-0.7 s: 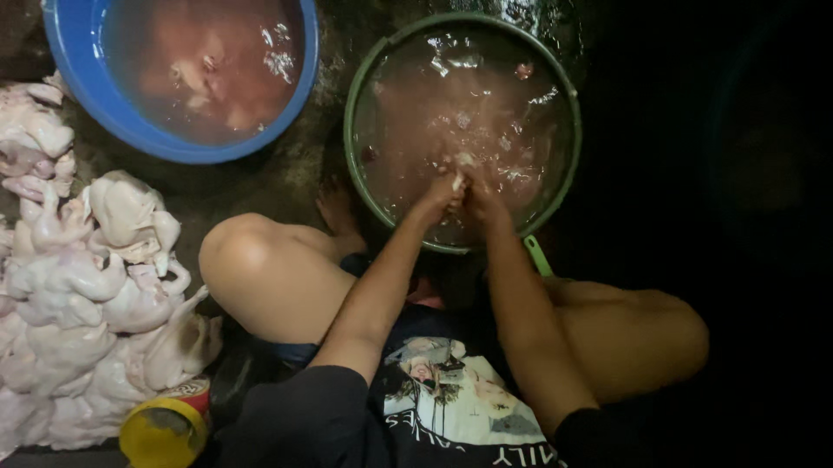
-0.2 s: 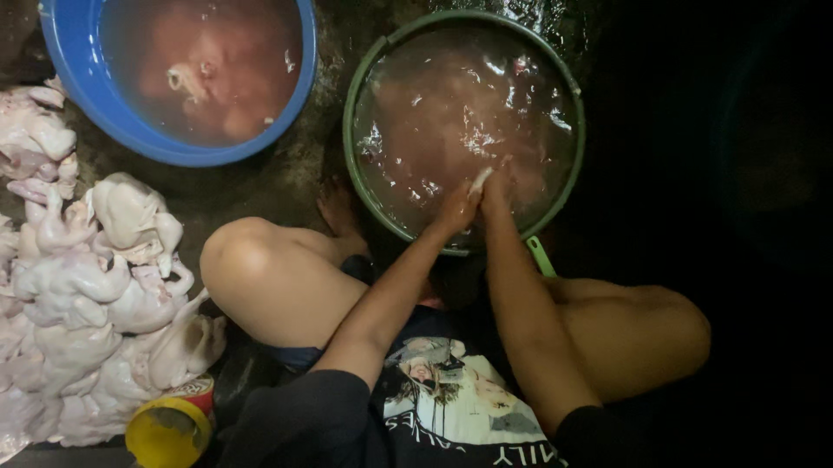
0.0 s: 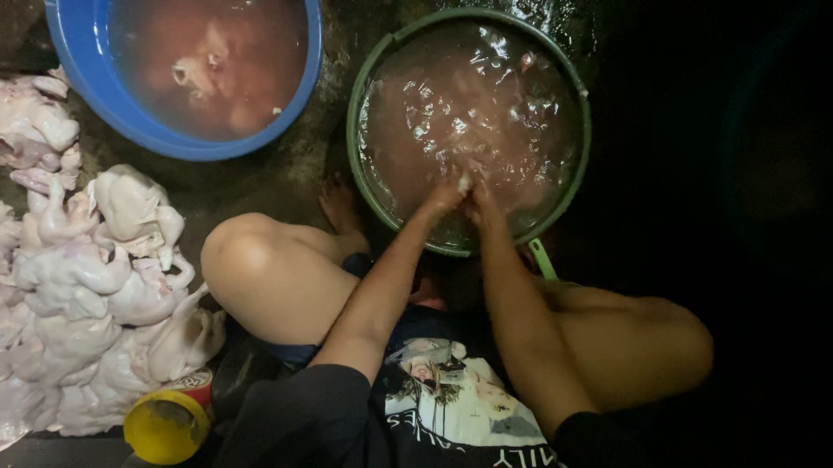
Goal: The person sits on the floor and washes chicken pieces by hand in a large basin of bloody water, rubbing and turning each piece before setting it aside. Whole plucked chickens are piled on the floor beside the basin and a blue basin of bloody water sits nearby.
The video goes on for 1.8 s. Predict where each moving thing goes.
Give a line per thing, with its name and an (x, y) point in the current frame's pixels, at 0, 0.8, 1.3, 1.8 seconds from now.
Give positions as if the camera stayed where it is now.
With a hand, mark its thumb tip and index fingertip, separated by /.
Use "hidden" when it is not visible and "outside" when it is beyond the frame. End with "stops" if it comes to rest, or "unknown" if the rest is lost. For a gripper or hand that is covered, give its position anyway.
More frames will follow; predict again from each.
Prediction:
left hand: (475, 171)/(476, 174) (463, 166)/(465, 185) (459, 148)/(459, 158) (467, 173)/(466, 175)
right hand: (475, 146)/(456, 158) (441, 163)/(448, 161) (485, 145)/(463, 146) (665, 101)/(646, 107)

